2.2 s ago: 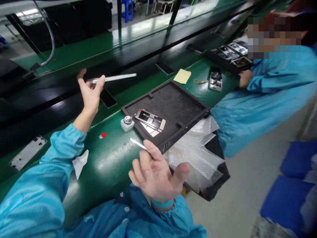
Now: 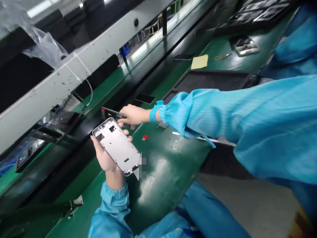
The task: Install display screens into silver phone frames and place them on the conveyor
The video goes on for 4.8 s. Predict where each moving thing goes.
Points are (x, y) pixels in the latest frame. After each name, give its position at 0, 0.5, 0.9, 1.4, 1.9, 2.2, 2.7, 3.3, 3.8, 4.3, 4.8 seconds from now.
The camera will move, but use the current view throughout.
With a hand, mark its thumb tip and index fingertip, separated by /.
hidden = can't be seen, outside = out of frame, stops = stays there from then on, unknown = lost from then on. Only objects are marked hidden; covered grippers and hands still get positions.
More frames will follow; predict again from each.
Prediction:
silver phone frame: (117, 146) (127, 147) (133, 135) (113, 137) (122, 143) (130, 145) (115, 145) (106, 145) (102, 147) (113, 147) (115, 146)
phone display screen: (157, 108) (128, 118) (128, 118) (100, 120) (121, 120) (140, 123) (135, 135) (130, 148) (129, 140) (119, 140) (114, 140)
left hand: (89, 133)/(112, 121) (100, 132)/(127, 122) (135, 144)/(122, 121) (90, 138)/(103, 119) (96, 134)/(114, 128) (99, 133)/(120, 118) (78, 144)/(88, 127) (67, 147)/(78, 131) (69, 149)/(80, 135) (92, 143)/(94, 133) (95, 139)/(95, 130)

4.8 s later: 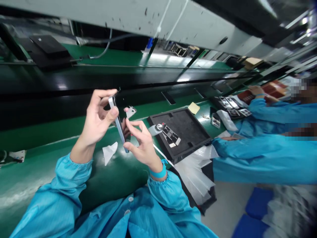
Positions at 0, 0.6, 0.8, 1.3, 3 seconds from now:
silver phone frame: (119, 124) (123, 145) (126, 148) (108, 120) (131, 103)
phone display screen: (122, 119) (124, 145) (126, 148) (108, 120) (131, 102)
left hand: (120, 106)/(114, 94) (115, 107)/(141, 119) (123, 114)/(142, 121) (74, 81)/(102, 89) (141, 79)/(138, 78)
right hand: (121, 144)/(121, 120) (148, 116)/(130, 134) (143, 118)/(139, 140) (127, 140)/(122, 154) (174, 133)/(175, 133)

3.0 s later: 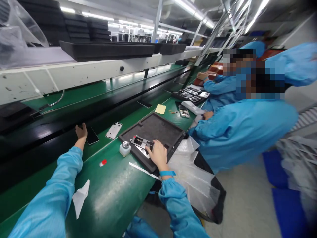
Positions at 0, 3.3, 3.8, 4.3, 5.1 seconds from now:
silver phone frame: (114, 130) hidden hidden (36, 177) (69, 157)
phone display screen: (143, 143) hidden hidden outside outside

